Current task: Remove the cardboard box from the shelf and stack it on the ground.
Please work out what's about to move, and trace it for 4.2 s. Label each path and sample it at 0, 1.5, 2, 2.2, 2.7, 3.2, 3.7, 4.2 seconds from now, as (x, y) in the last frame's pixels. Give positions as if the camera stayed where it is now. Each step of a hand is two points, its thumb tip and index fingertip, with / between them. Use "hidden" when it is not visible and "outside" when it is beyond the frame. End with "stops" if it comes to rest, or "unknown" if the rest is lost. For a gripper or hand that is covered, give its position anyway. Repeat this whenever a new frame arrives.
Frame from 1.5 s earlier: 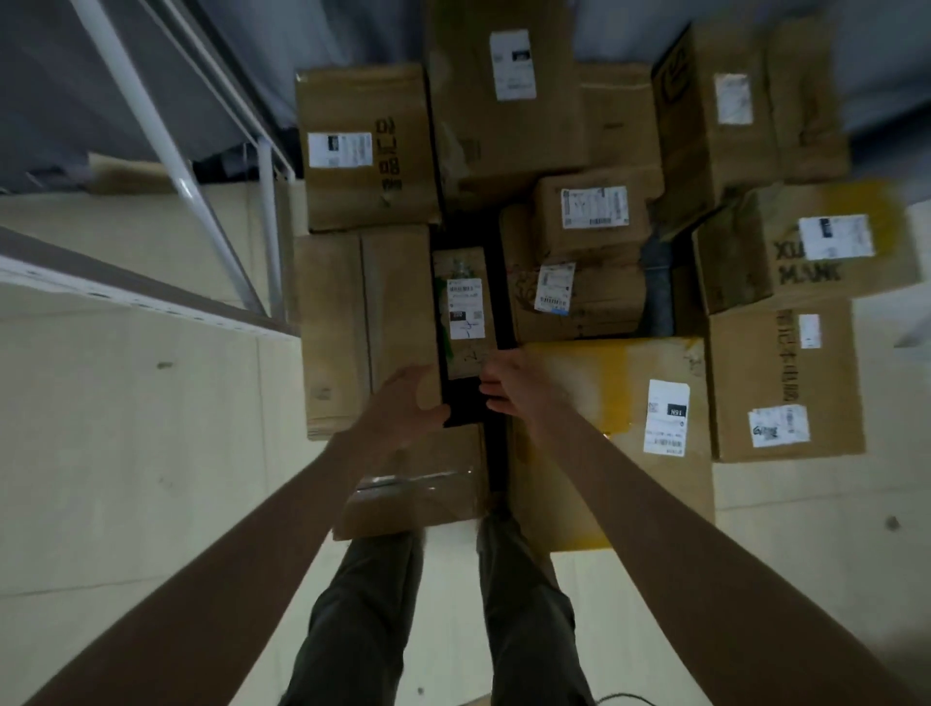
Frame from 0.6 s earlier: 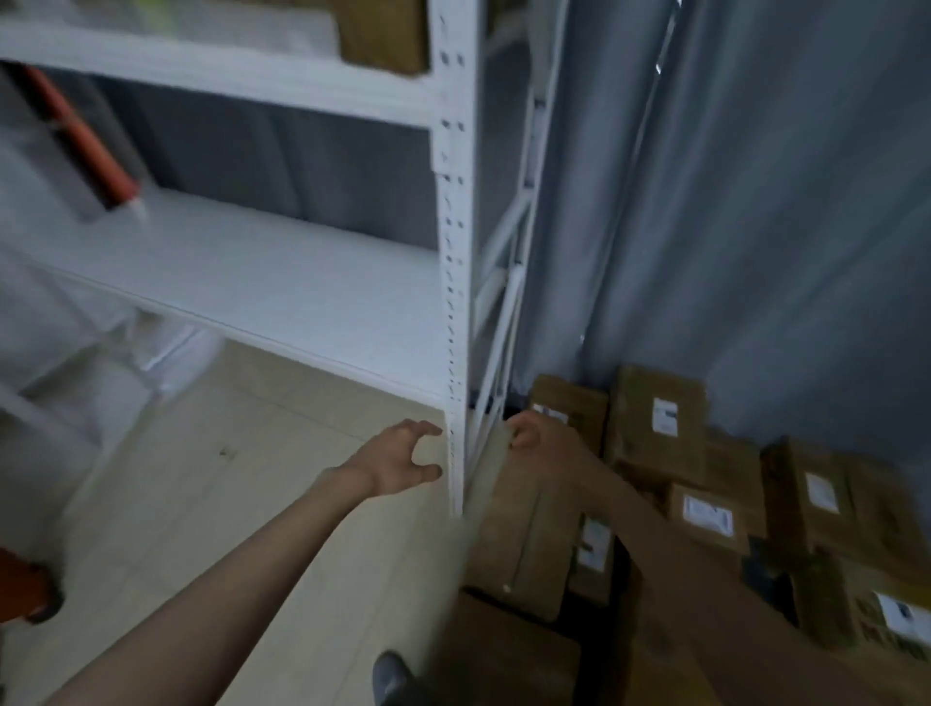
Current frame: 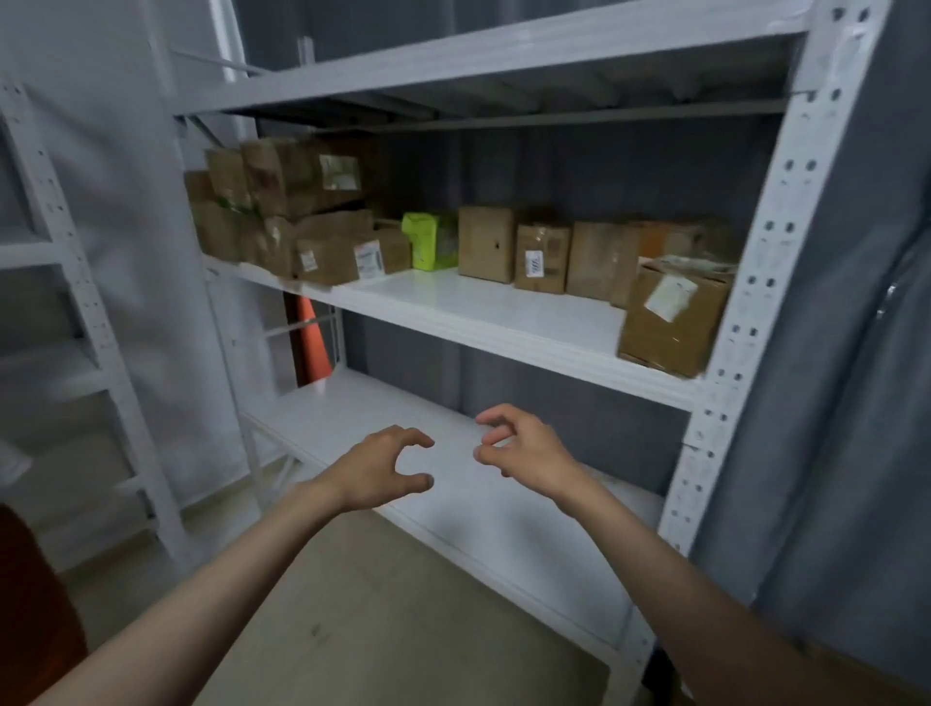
narrow cardboard box with handwritten numbers: (354, 258) (358, 244) (383, 236) (395, 258) (538, 348) outside hidden outside
left hand: (430, 478)/(431, 442) (344, 258)/(324, 247) (349, 250)/(334, 253) (352, 291)/(360, 288) (507, 479)/(537, 400) outside unknown
right hand: (478, 450)/(477, 422) (363, 264)/(370, 259) (400, 282)/(415, 276) (394, 305)/(422, 300) (553, 459)/(601, 395) outside unknown

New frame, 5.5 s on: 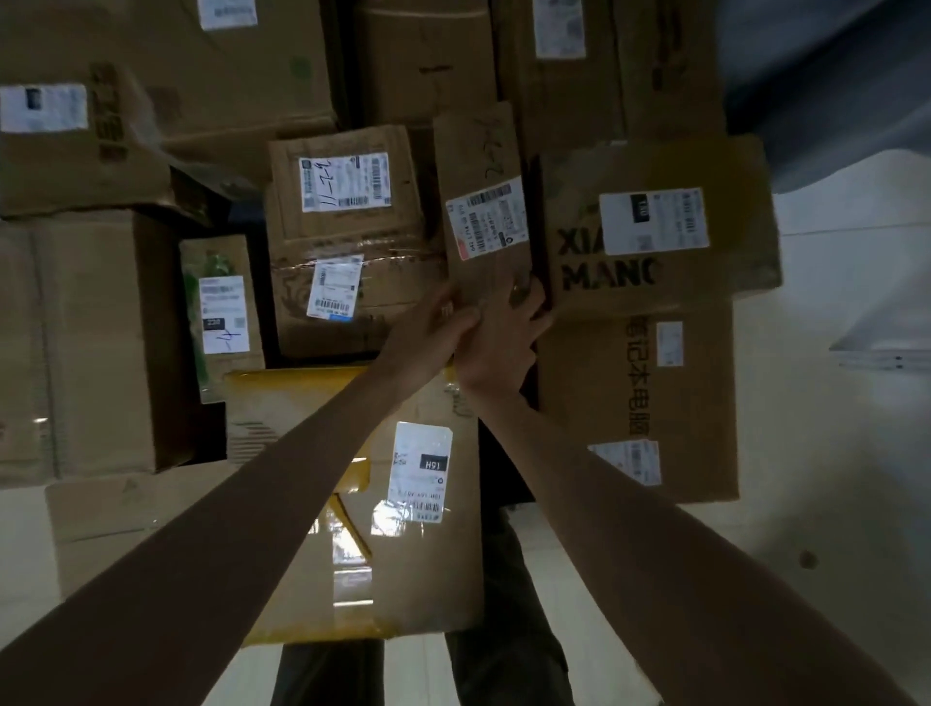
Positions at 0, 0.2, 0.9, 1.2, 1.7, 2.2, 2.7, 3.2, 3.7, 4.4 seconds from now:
narrow cardboard box with handwritten numbers: (484, 214) (477, 227) (482, 236) (478, 243) stops
left hand: (476, 309)/(474, 280) (468, 311)/(461, 285) (435, 310)/(440, 304) (380, 342)/(380, 319) unknown
right hand: (462, 309)/(506, 261) (462, 310)/(494, 266) (451, 302)/(483, 274) (396, 332)/(383, 326) unknown

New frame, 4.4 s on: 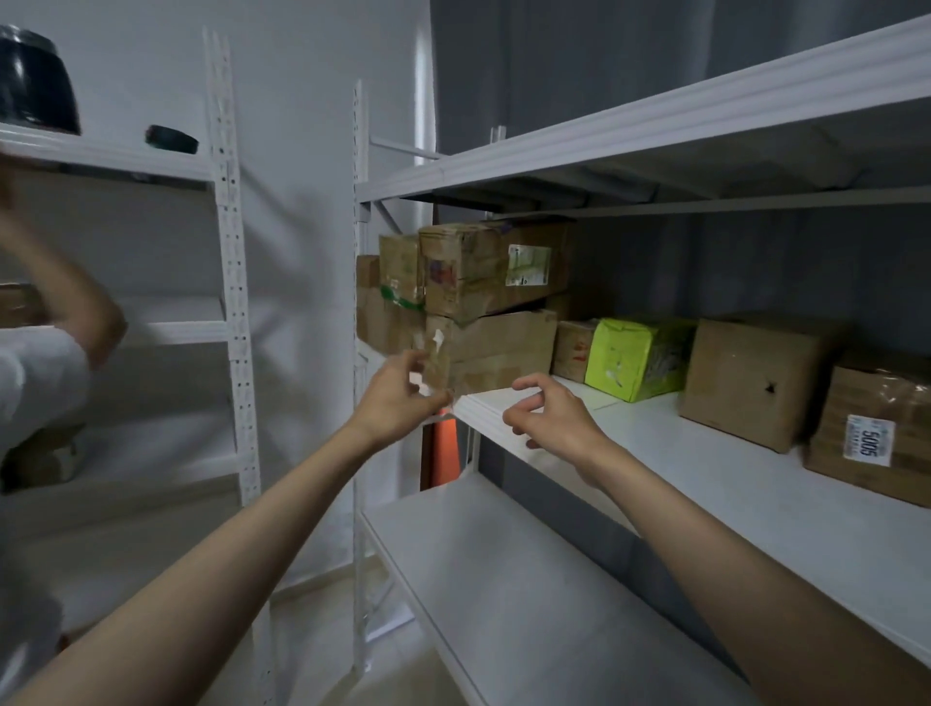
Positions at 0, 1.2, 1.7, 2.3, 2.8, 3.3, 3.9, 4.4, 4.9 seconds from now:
cardboard box with purple tape: (498, 266) (505, 257) (580, 287) (701, 440) (824, 547) hidden hidden hidden hidden
left hand: (453, 393)/(428, 353) (492, 236)/(466, 198) (551, 249)/(522, 209) (556, 390)/(553, 370) (534, 397)/(630, 441) unknown
right hand: (507, 414)/(512, 387) (475, 288)/(498, 245) (584, 319)/(606, 280) (902, 488)/outside outside unknown

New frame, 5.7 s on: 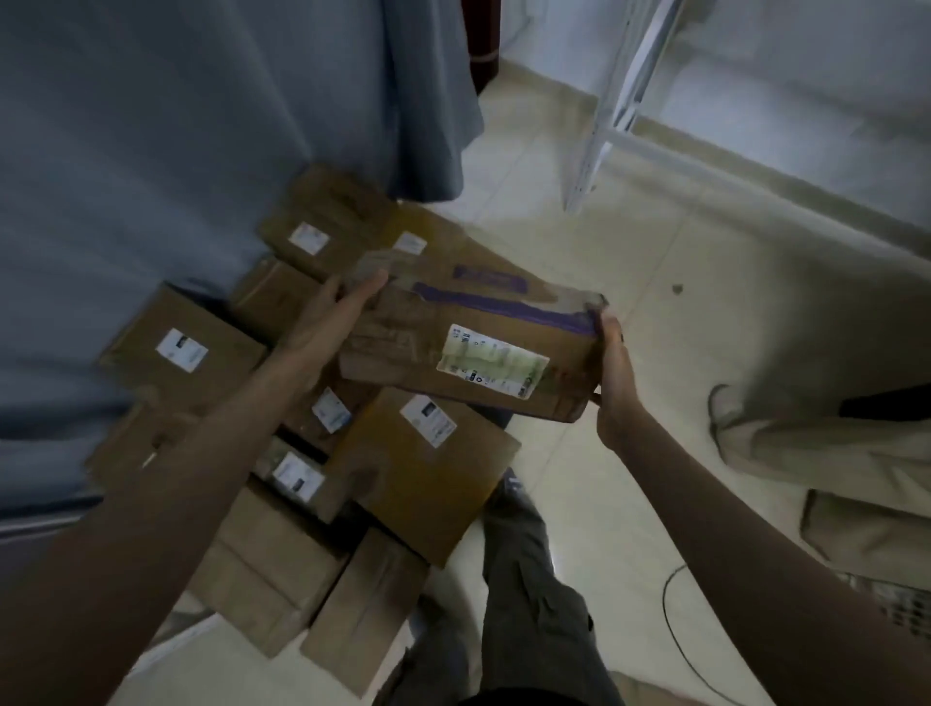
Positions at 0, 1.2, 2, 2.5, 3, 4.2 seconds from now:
cardboard box with purple tape: (473, 338) (471, 372) (460, 361) (434, 356) hidden hidden
left hand: (391, 265)/(373, 276) (423, 360)/(416, 360) (427, 368)/(419, 362) (388, 391)/(375, 380) outside unknown
right hand: (607, 305)/(575, 324) (511, 408)/(525, 412) (488, 398)/(489, 395) (428, 395)/(427, 393) outside/(34, 699) unknown

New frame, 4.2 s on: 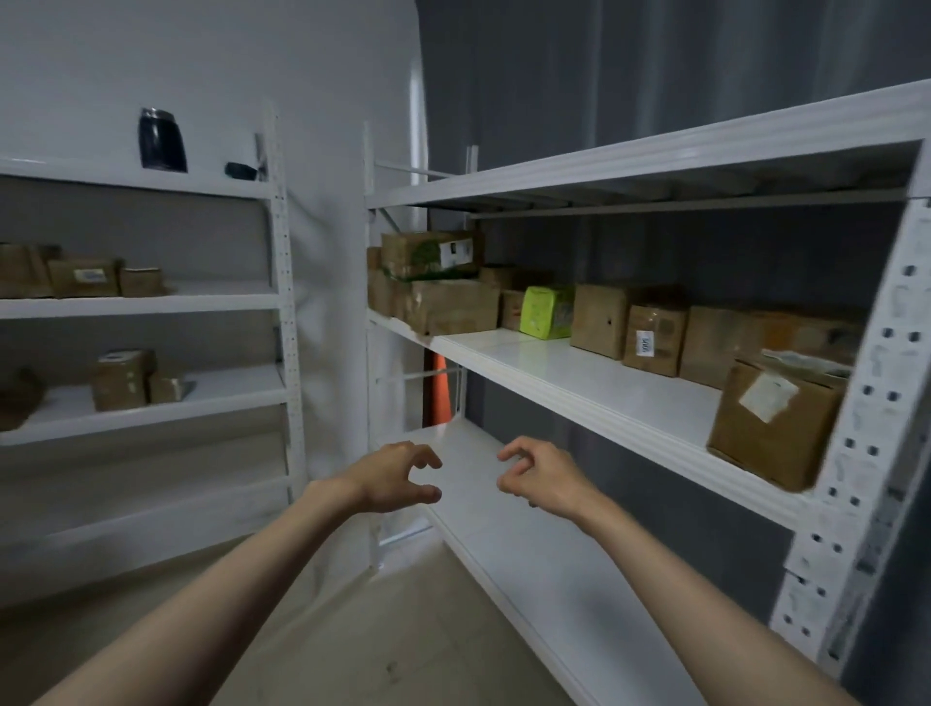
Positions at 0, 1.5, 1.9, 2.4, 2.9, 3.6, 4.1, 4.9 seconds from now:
long cardboard box with blue-marked label: (454, 307) (445, 298) (449, 301) (458, 295) (469, 327) (624, 526) hidden hidden
left hand: (439, 491)/(439, 463) (430, 323)/(419, 302) (441, 317)/(421, 304) (443, 329)/(427, 290) (459, 386)/(441, 333) (580, 594)/(585, 470) outside outside
right hand: (502, 483)/(499, 461) (459, 332)/(461, 324) (472, 331)/(474, 326) (488, 291)/(493, 302) (520, 335)/(552, 341) (848, 632)/outside unknown

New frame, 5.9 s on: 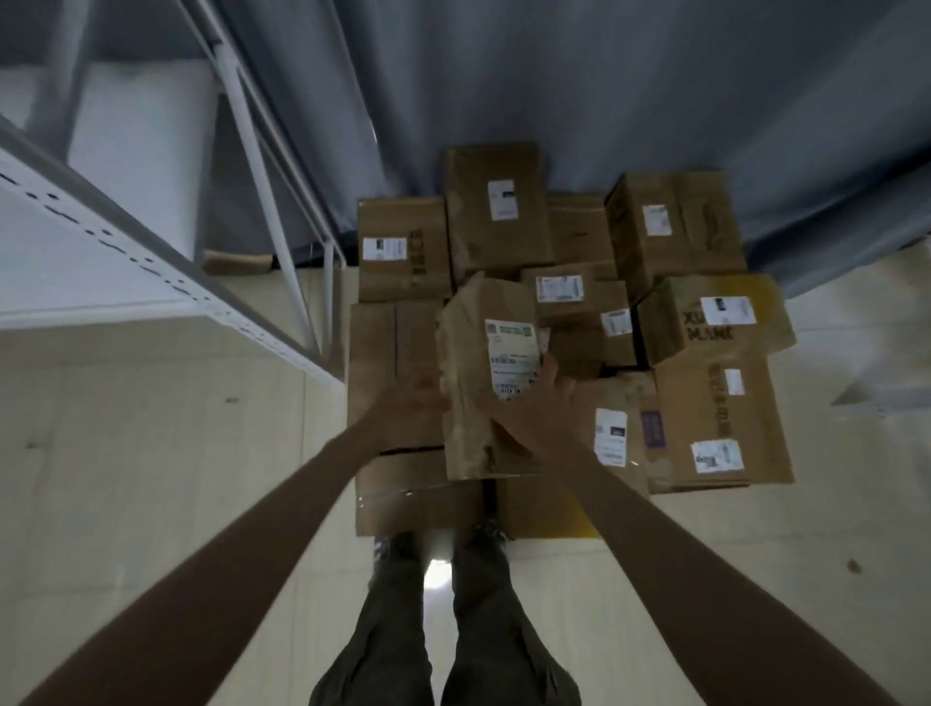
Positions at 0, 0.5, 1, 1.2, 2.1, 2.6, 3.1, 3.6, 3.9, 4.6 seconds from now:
long cardboard box with blue-marked label: (492, 376) (485, 399) (473, 410) (468, 410) (404, 486) hidden hidden hidden hidden hidden
left hand: (444, 404)/(439, 384) (462, 415)/(474, 427) (452, 422)/(463, 429) (452, 425)/(463, 429) (250, 304)/(255, 221) outside unknown
right hand: (470, 389)/(545, 355) (460, 416)/(511, 392) (450, 425)/(490, 403) (453, 432)/(488, 408) (311, 276)/(310, 232) outside unknown

